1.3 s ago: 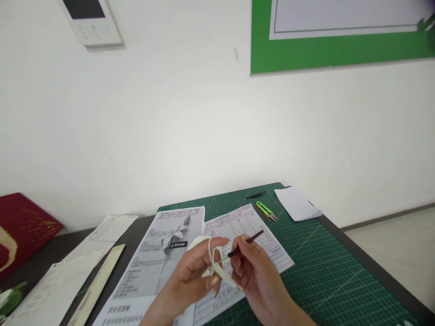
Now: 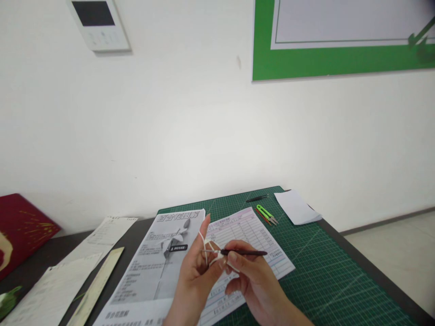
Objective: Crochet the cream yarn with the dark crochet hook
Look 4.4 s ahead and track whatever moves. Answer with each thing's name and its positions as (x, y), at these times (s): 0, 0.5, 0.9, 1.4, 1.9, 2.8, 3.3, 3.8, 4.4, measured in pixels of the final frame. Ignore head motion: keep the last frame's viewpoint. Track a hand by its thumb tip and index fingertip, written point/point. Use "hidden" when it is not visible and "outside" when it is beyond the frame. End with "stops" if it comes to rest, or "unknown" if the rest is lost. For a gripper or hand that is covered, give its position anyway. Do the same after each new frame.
dark crochet hook: (238, 253) (240, 254) (243, 255) (244, 255) (252, 245) (249, 251) (236, 251) (242, 243) (245, 245)
cream yarn with crocheted end: (217, 256) (224, 264) (225, 267) (227, 270) (231, 256) (230, 267) (219, 276) (227, 259) (229, 259)
left hand: (225, 254)/(205, 218) (221, 261)/(215, 222) (218, 275)/(219, 230) (198, 254)/(201, 269) (185, 239)/(175, 257) (210, 234)/(229, 235) (153, 224)/(165, 206) (204, 233)/(202, 276) (222, 267)/(225, 275)
right hand: (230, 256)/(227, 248) (233, 258)/(233, 254) (235, 265)/(235, 258) (237, 263)/(237, 257) (242, 252)/(242, 246) (243, 259)/(242, 253) (231, 260)/(230, 255) (239, 252)/(237, 246) (242, 252)/(241, 246)

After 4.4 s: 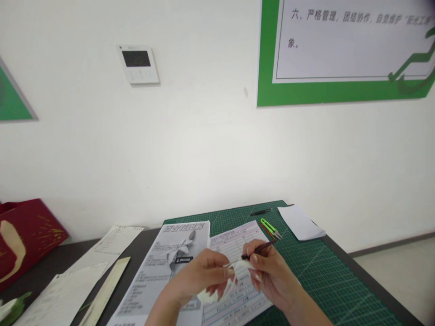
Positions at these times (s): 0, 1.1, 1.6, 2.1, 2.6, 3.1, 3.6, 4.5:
cream yarn with crocheted end: (239, 266) (240, 271) (240, 271) (244, 275) (240, 268) (240, 265) (233, 266) (234, 263)
left hand: (232, 274)/(236, 283) (223, 235)/(236, 243) (177, 237)/(184, 236) (223, 248)/(232, 254) (233, 275)/(242, 244) (240, 263)/(239, 232) (233, 267)/(232, 232) (228, 266)/(228, 229)
right hand: (251, 259)/(250, 254) (251, 263)/(248, 258) (250, 264)/(248, 259) (249, 270)/(248, 266) (253, 263)/(250, 260) (251, 261)/(250, 257) (248, 251)/(244, 249) (254, 248)/(251, 244)

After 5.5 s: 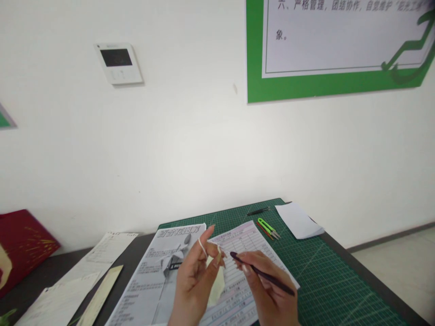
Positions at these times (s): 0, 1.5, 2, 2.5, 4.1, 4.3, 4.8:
dark crochet hook: (253, 268) (252, 270) (256, 271) (261, 272) hidden (268, 281) (263, 265)
cream yarn with crocheted end: (220, 257) (214, 299) (214, 299) (216, 296) (218, 273) stops
left hand: (221, 257)/(212, 230) (204, 304)/(220, 253) (204, 303)/(221, 253) (206, 299)/(222, 251) (209, 276)/(205, 237) (209, 278)/(206, 238) (209, 277)/(209, 243)
right hand: (246, 270)/(241, 260) (257, 266)/(246, 270) (263, 270)/(250, 274) (266, 274)/(252, 276) unknown

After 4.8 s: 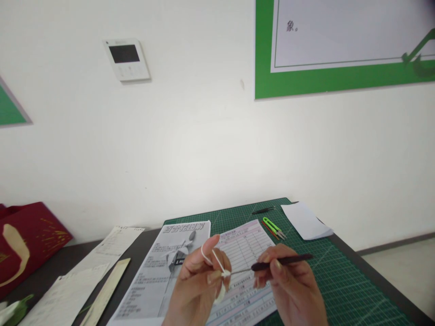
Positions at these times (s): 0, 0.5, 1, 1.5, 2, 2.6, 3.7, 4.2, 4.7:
dark crochet hook: (271, 264) (259, 252) (255, 283) (264, 264) (267, 265) (266, 259) (257, 291) (263, 264) (263, 263)
cream yarn with crocheted end: (225, 273) (232, 263) (228, 264) (224, 266) (222, 269) (225, 276) (228, 264) (222, 266) (218, 271)
left hand: (215, 273)/(215, 239) (232, 268)/(224, 242) (223, 265)/(223, 233) (217, 268)/(223, 234) (212, 273)/(222, 236) (217, 278)/(221, 247) (224, 261)/(221, 232) (215, 273)/(225, 239) (211, 276)/(223, 243)
right hand: (271, 263)/(265, 261) (257, 249)/(251, 245) (249, 287)/(248, 279) (260, 267)/(256, 257) (265, 269)/(263, 261) (265, 255)/(260, 253) (249, 288)/(243, 277) (259, 267)/(257, 259) (262, 265)/(259, 259)

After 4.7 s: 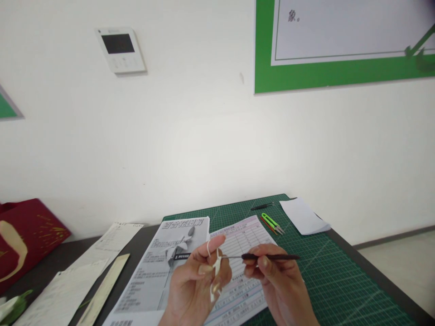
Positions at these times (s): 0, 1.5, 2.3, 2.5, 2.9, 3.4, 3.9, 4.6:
dark crochet hook: (261, 257) (269, 266) (251, 253) (251, 254) (255, 254) (263, 248) (261, 251) (259, 254)
cream yarn with crocheted end: (217, 265) (214, 272) (230, 259) (234, 261) (234, 258) (246, 260) (245, 260) (241, 263)
left hand: (209, 270)/(221, 238) (206, 280)/(219, 252) (238, 267)/(236, 283) (239, 272)/(237, 286) (243, 269)/(242, 281) (239, 272)/(235, 292) (219, 263)/(226, 248) (245, 271)/(238, 227)
right hand: (260, 259)/(257, 253) (264, 272)/(263, 273) (251, 258)/(247, 249) (246, 260)/(243, 249) (245, 255)/(240, 250) (255, 251)/(252, 245) (253, 257)/(250, 251) (248, 259)/(247, 254)

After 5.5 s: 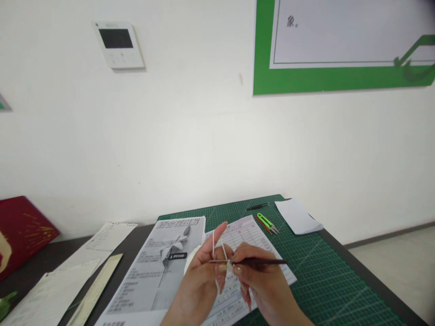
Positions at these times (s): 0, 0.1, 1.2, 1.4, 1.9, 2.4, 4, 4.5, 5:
dark crochet hook: (250, 261) (250, 259) (246, 251) (254, 252) (258, 281) (250, 261) (264, 303) (229, 295) (235, 281)
cream yarn with crocheted end: (228, 264) (228, 264) (227, 259) (230, 255) (220, 258) (217, 278) (216, 274) (216, 265) (217, 264)
left hand: (226, 265)/(226, 226) (225, 264)/(224, 226) (221, 263)/(213, 226) (222, 260)/(214, 227) (214, 258)/(209, 218) (206, 279)/(213, 226) (207, 275)/(215, 224) (206, 264)/(205, 219) (206, 262)/(199, 220)
right hand: (236, 268)/(235, 262) (234, 267)/(233, 258) (246, 250)/(238, 246) (250, 251)/(244, 244) (241, 280)/(239, 270) (253, 258)/(243, 258) (258, 308)/(249, 291) (224, 303)/(211, 305) (243, 300)/(235, 290)

